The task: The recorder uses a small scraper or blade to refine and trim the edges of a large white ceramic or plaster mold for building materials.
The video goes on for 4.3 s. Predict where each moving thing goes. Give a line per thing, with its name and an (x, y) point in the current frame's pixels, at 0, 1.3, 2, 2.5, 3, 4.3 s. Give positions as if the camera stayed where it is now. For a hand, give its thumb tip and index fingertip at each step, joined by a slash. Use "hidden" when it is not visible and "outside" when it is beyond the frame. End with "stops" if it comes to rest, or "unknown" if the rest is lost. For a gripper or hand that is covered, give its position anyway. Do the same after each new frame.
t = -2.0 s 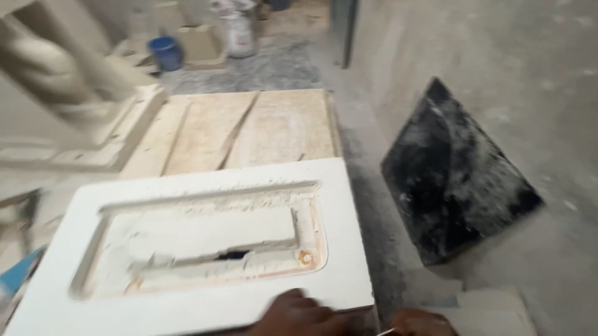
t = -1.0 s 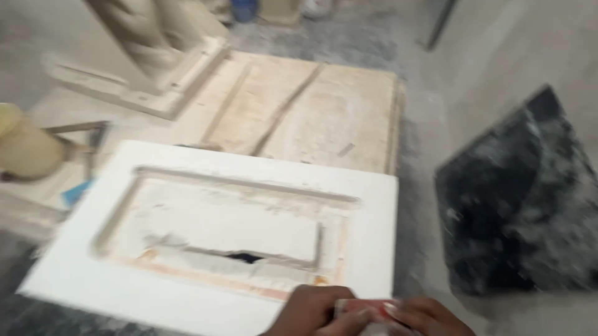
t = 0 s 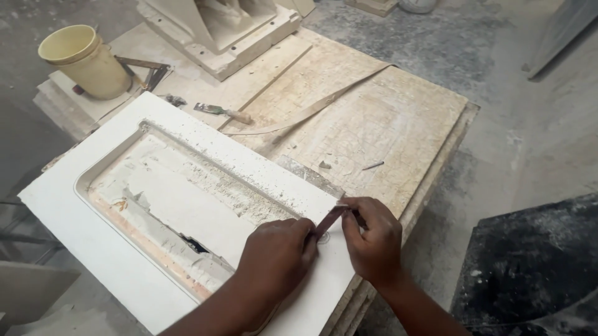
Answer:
small reddish scraper blade: (330, 219) (326, 239) (331, 237) (329, 231) (331, 237) (331, 230)
left hand: (315, 239)/(308, 239) (310, 251)/(311, 247) (313, 240)/(322, 240) (304, 232)/(318, 231) (307, 238)/(314, 236) (308, 231)/(319, 232)
right hand: (349, 212)/(345, 204) (335, 246)/(336, 232) (342, 244)/(356, 245) (337, 237)/(353, 244) (352, 251)/(361, 247) (329, 233)/(354, 243)

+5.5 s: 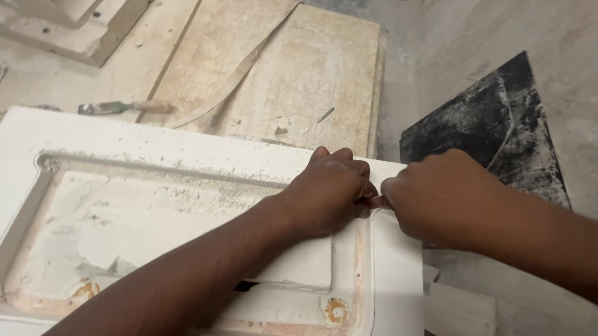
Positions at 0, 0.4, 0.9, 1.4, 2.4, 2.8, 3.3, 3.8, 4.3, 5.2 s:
left hand: (371, 213)/(365, 206) (364, 218)/(361, 201) (366, 193)/(365, 196) (350, 191)/(361, 202) (350, 189)/(366, 197) (348, 190)/(363, 197) (354, 191)/(362, 196) (364, 201)/(363, 201) (359, 197)/(366, 205) (359, 199)/(366, 204)
right hand: (412, 205)/(424, 211) (404, 207)/(413, 213) (410, 202)/(412, 202) (406, 214)/(408, 221) (404, 207)/(401, 210) (406, 205)/(402, 209) (405, 202)/(400, 206) (408, 208)/(401, 201) (408, 211)/(406, 214) (404, 213)/(406, 211)

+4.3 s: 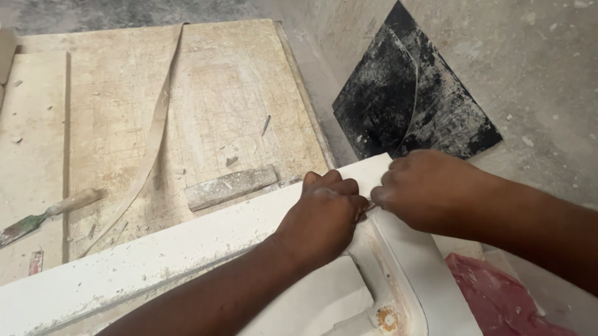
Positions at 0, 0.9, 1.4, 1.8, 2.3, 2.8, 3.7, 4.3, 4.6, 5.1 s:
small reddish scraper blade: (369, 207) (364, 205) (365, 210) (360, 209) (360, 202) (364, 204) (365, 206) (367, 210) (371, 212) (337, 207)
left hand: (352, 213)/(360, 215) (353, 214)/(359, 214) (357, 219)/(352, 219) (351, 212)/(355, 212) (352, 217)/(345, 213) (355, 213)/(354, 211) (352, 211)/(355, 213) (349, 218)/(353, 220) (360, 220)/(358, 221) (324, 222)/(312, 221)
right hand: (396, 202)/(394, 203) (392, 204)/(392, 200) (387, 200)/(377, 198) (385, 204)/(387, 200) (385, 200)/(381, 200) (389, 197)/(388, 197) (394, 202)/(396, 204) (393, 205)/(392, 201) (401, 209)/(405, 213) (375, 200)/(372, 198)

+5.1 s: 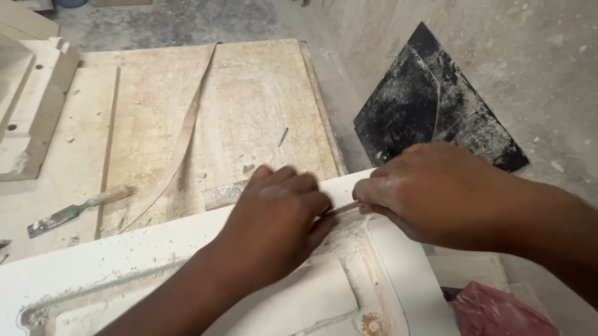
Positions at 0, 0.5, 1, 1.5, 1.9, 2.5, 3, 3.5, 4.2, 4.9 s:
small reddish scraper blade: (344, 209) (369, 212) (367, 198) (379, 192) (392, 184) (375, 180) (390, 174) (392, 176) (384, 172) (395, 179)
left hand: (330, 223)/(318, 221) (368, 229)/(356, 229) (372, 226)/(361, 215) (382, 207)/(378, 206) (391, 203)/(388, 203) (396, 192)/(389, 196) (399, 188)/(389, 186) (395, 191)/(387, 184) (389, 191)/(382, 184) (383, 204)/(383, 187)
right hand: (383, 204)/(381, 203) (389, 202)/(386, 199) (382, 168)/(355, 151) (355, 147)/(343, 148) (362, 146)/(351, 149) (371, 136)/(364, 142) (371, 134)/(363, 138) (374, 135)/(365, 139) (370, 134)/(361, 138) (364, 136)/(358, 140)

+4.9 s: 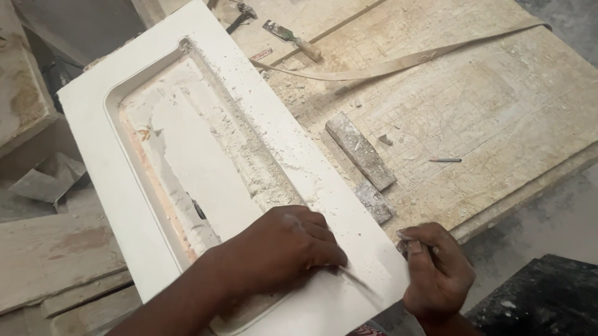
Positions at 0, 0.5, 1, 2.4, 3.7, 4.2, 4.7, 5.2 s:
small reddish scraper blade: (355, 278) (353, 261) (357, 271) (335, 253) (332, 229) (361, 271) (364, 265) (314, 253)
left hand: (320, 265)/(340, 263) (322, 256)/(330, 247) (325, 256)/(335, 256) (311, 229)/(315, 241) (332, 249)/(321, 253) (338, 277)/(336, 276) (334, 270)/(338, 273) (299, 273)/(294, 274)
right hand: (418, 241)/(408, 233) (420, 240)/(407, 231) (419, 232)/(406, 224) (420, 248)/(406, 238) (423, 248)/(406, 239) (421, 247)/(405, 238) (428, 253)/(412, 243) (396, 284)/(396, 271)

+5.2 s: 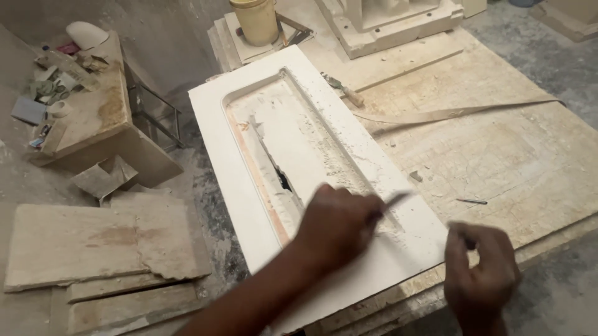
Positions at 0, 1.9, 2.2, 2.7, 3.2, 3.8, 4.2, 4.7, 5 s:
small reddish scraper blade: (394, 201) (354, 194) (294, 55) (292, 54) (291, 53) (289, 55) (288, 57) (286, 58) hidden
left hand: (383, 214)/(376, 219) (171, 62)/(181, 64) (255, 26)/(266, 26) (292, 39)/(294, 36) (287, 39)/(283, 39) (285, 40)/(286, 46) (283, 40)/(282, 41) (278, 42)/(279, 48) (281, 43)/(284, 42)
right hand: (452, 236)/(451, 229) (342, 189)/(353, 191) (282, 63)/(287, 70) (292, 64)/(294, 71) (290, 58)/(292, 63) (289, 66)/(292, 69) (288, 61)/(292, 60) (289, 76)/(289, 77) (288, 63)/(290, 66)

